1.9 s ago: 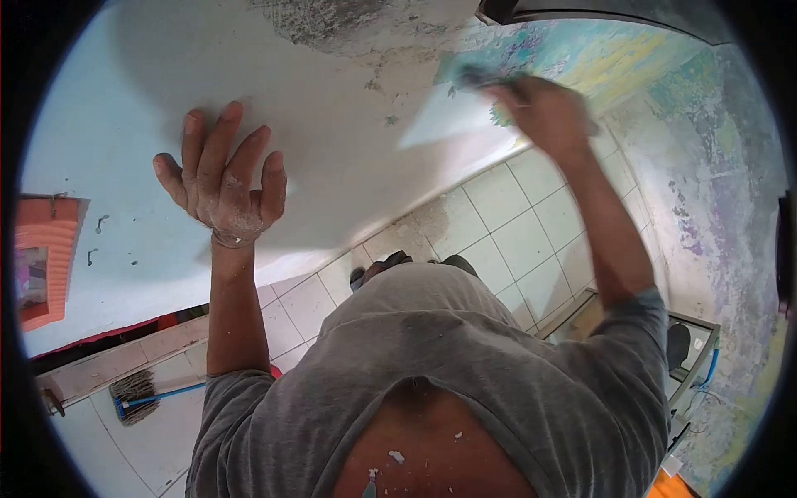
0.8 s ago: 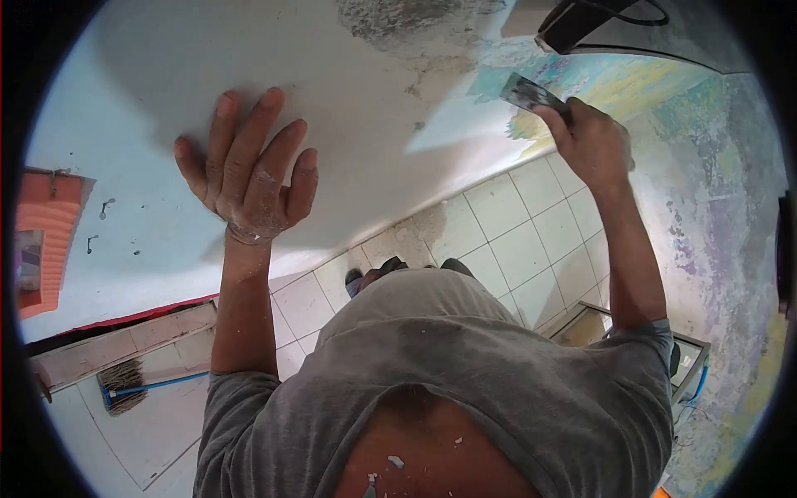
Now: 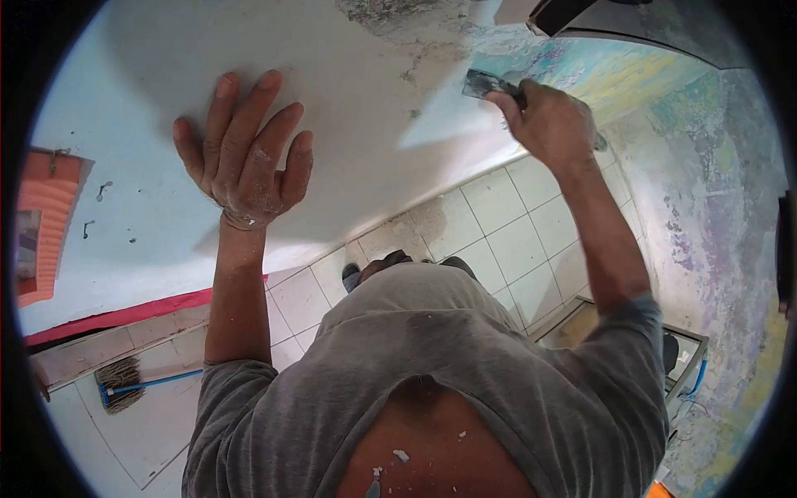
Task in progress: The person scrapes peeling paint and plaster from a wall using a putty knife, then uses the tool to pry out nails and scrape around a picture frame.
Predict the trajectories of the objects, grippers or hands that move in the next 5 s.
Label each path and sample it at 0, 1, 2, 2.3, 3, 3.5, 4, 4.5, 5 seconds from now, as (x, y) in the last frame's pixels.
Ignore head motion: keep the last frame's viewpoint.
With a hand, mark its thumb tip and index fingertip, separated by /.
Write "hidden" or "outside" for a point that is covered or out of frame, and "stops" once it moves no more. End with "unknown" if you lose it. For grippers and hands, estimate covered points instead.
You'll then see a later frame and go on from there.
metal putty knife: (517, 96) (558, 118) (547, 101) (528, 115) (459, 181) (326, 237) (219, 270) (229, 251) (231, 231)
left hand: (301, 127)/(301, 113) (298, 125)/(300, 109) (297, 128)/(296, 109) (297, 127)/(295, 109) (315, 191)/(313, 170) (311, 201)/(347, 191) (204, 233)/(246, 255) (229, 206)/(245, 235) (234, 211)/(252, 223)
right hand: (505, 96)/(535, 103) (536, 118)/(564, 128) (518, 103)/(551, 115) (504, 119)/(541, 129) (449, 185)/(446, 181) (337, 266)/(330, 263) (240, 298)/(227, 309) (232, 265)/(241, 232) (228, 256)/(260, 205)

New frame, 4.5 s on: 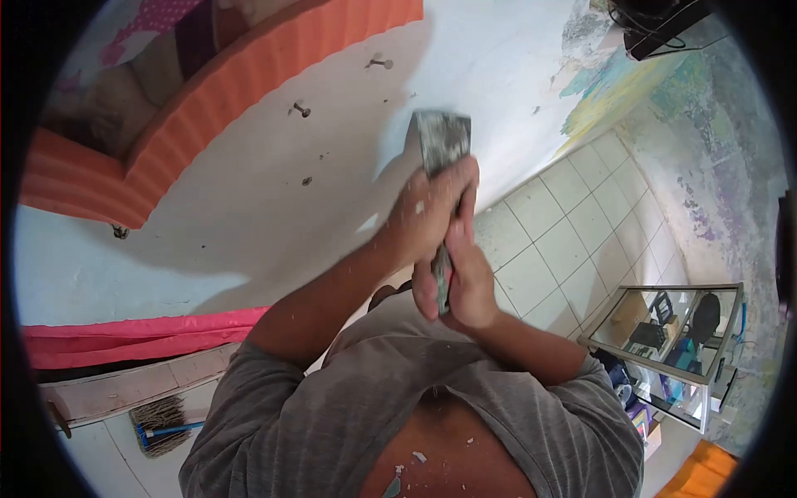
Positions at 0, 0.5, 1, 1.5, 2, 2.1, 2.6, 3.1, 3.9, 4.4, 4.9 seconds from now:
metal putty knife: (443, 199) (436, 185) (451, 151) (449, 188) (447, 174) (444, 189) (461, 142) (449, 178) (481, 119) (467, 172) (470, 148)
left hand: (468, 147)/(465, 182) (462, 156)/(460, 177) (490, 118)/(473, 164) (481, 146)/(473, 190) (473, 137)/(471, 169) (478, 142)/(474, 174) (500, 110)/(490, 142) (486, 138)/(477, 170) (515, 88)/(494, 137) (502, 128)/(498, 156) (507, 104)/(503, 137)
right hand: (460, 207)/(444, 187) (452, 200)/(453, 166) (469, 173)/(421, 167) (463, 210)/(426, 218) (459, 195)/(465, 159) (460, 201)/(467, 163) (475, 164)/(451, 133) (471, 186)/(434, 209) (500, 148)/(476, 140) (487, 192)/(443, 219) (488, 168)/(448, 196)

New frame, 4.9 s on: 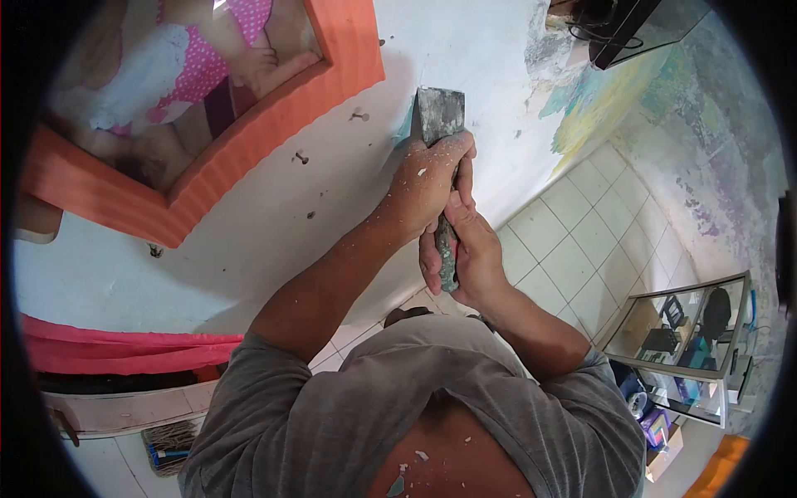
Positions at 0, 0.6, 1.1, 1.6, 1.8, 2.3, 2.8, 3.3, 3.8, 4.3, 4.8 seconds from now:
metal putty knife: (445, 177) (451, 154) (451, 176) (460, 156) (453, 169) (463, 154) (455, 148) (478, 122) (488, 93) (441, 186) (510, 51)
left hand: (472, 135)/(473, 164) (478, 114)/(467, 161) (479, 139)/(477, 169) (488, 111)/(486, 143) (479, 128)/(476, 157) (490, 107)/(488, 146) (502, 130)/(485, 145) (510, 69)/(501, 109) (516, 48)/(511, 93) (460, 141)/(463, 169) (545, 9)/(539, 40)
right hand: (461, 192)/(430, 220) (471, 169)/(436, 192) (472, 192)/(439, 215) (480, 170)/(446, 198) (473, 184)/(440, 211) (481, 168)/(448, 199) (477, 161)/(439, 193) (509, 122)/(465, 159) (509, 107)/(474, 140) (457, 220)/(429, 237) (539, 79)/(503, 109)

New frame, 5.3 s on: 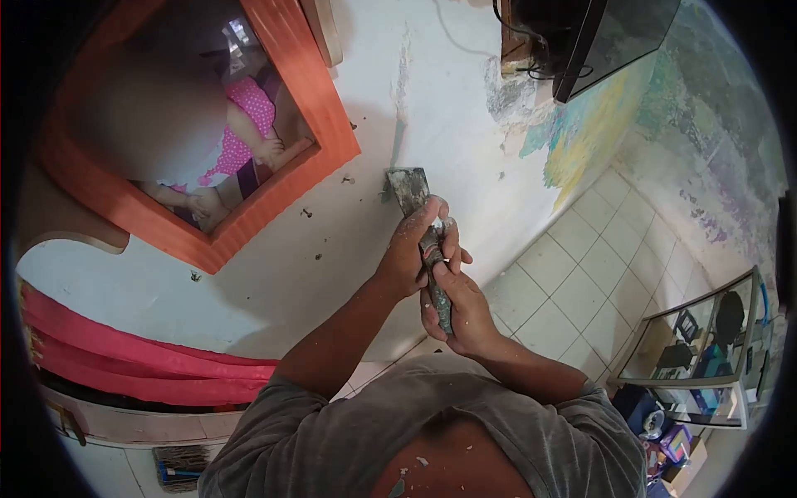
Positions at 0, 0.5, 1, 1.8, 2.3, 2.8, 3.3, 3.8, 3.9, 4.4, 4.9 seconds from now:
metal putty knife: (426, 239) (399, 250) (385, 267) (397, 243) (404, 256) (402, 252) (416, 226) (419, 246) (431, 220) (430, 242) (452, 206)
left hand: (429, 198)/(447, 222) (404, 206)/(411, 233) (397, 231)/(397, 249) (412, 212)/(404, 239) (417, 216)/(420, 236) (413, 216)/(414, 242) (435, 191)/(436, 207) (426, 210)/(427, 247) (448, 192)/(447, 208) (444, 204)/(444, 222) (468, 170)/(464, 190)
right hand: (444, 261)/(424, 281) (415, 266)/(387, 299) (401, 284)/(375, 320) (406, 259)/(378, 291) (413, 263)/(391, 294) (411, 263)/(390, 293) (424, 236)/(397, 269) (426, 258)/(403, 288) (442, 230)/(414, 260) (442, 248)/(417, 279) (462, 215)/(436, 243)

